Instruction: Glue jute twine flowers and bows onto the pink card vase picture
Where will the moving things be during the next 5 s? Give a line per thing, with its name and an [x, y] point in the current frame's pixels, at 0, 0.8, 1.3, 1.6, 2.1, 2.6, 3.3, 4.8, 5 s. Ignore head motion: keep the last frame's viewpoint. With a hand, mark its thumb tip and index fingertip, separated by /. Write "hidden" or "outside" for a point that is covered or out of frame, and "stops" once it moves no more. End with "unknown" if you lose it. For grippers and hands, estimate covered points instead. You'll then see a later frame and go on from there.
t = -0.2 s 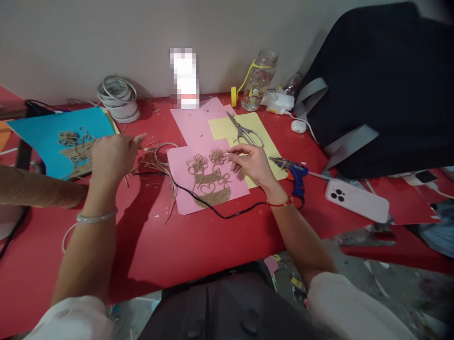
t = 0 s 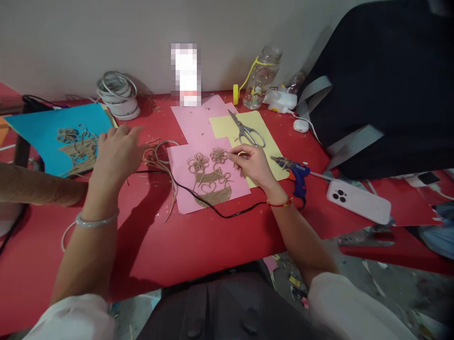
short jute twine piece: [228, 156] [218, 166] [215, 169] [216, 168] stops
left hand: [152, 142]/[147, 136] [207, 171]/[210, 172] [214, 180]/[220, 180] [215, 182]/[223, 180] [216, 185]/[223, 180] [217, 185]/[223, 181] [215, 182]/[222, 180] [213, 180]/[222, 172] [212, 180]/[222, 173]
right hand: [225, 155]/[229, 156] [219, 163]/[220, 166] [218, 165]/[218, 166] [219, 163]/[218, 164] [220, 163]/[217, 164] [220, 164]/[217, 165] [220, 164]/[216, 161] [224, 164]/[222, 166] [224, 163]/[223, 167]

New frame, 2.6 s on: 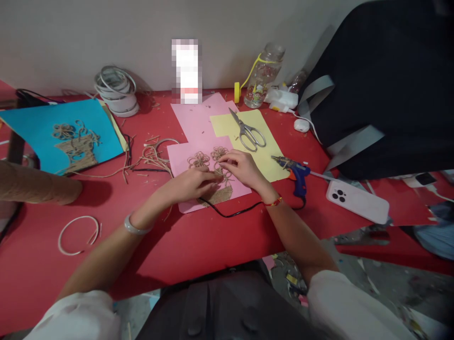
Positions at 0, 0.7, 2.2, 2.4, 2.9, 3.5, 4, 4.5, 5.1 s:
left hand: [218, 184]/[224, 180] [215, 181]/[223, 179] [213, 179]/[223, 171] [213, 179]/[222, 172] [212, 179]/[221, 173] [216, 176]/[219, 174] [215, 175]/[218, 174] [215, 175]/[218, 174] [219, 180]/[227, 173]
right hand: [220, 163]/[217, 164] [221, 163]/[216, 160] [224, 163]/[222, 164] [225, 162]/[223, 166] [225, 164]/[226, 167] [227, 161]/[234, 171] [230, 160]/[234, 170] [227, 161]/[235, 172] [226, 162]/[237, 173]

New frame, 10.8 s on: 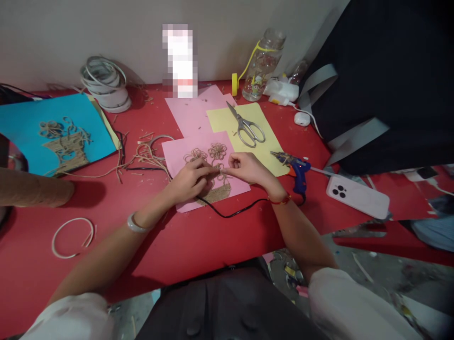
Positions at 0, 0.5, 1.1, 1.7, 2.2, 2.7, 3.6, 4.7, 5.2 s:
left hand: [205, 177]/[220, 171] [206, 177]/[221, 171] [208, 177]/[221, 174] [207, 177]/[221, 174] [206, 177]/[221, 174] [206, 177]/[221, 174] [207, 174]/[219, 171] [220, 179]/[221, 180] [202, 166]/[203, 168]
right hand: [222, 169]/[236, 170] [224, 169]/[237, 169] [219, 167]/[231, 168] [226, 165]/[239, 164] [226, 166]/[239, 165] [226, 166]/[237, 165] [222, 162]/[238, 162] [228, 170]/[239, 166] [283, 115]/[262, 126]

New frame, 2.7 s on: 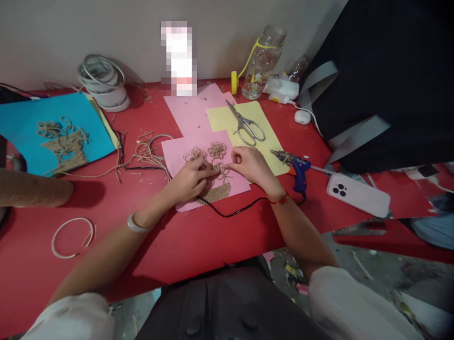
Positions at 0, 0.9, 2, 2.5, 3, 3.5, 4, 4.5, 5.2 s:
left hand: [206, 177]/[221, 174] [207, 174]/[218, 170] [220, 178]/[221, 180] [201, 165]/[203, 167] [202, 165]/[199, 175] [207, 171]/[207, 171] [205, 169]/[202, 175] [193, 156]/[195, 162] unknown
right hand: [225, 165]/[237, 164] [222, 161]/[237, 161] [228, 169]/[239, 165] [283, 114]/[262, 124] [226, 165]/[233, 163] [233, 149]/[241, 156] [208, 180]/[210, 173] [242, 137]/[244, 143] [248, 134]/[248, 138]

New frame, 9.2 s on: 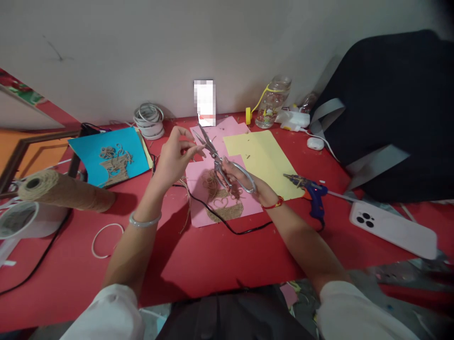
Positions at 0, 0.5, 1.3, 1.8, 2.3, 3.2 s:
left hand: [203, 149]/[194, 139] [203, 147]/[190, 138] [212, 148]/[207, 160] stops
right hand: [221, 157]/[226, 182] [222, 153]/[221, 182] [226, 150]/[220, 182] [224, 152]/[217, 181] [228, 149]/[218, 181] [230, 146]/[222, 180]

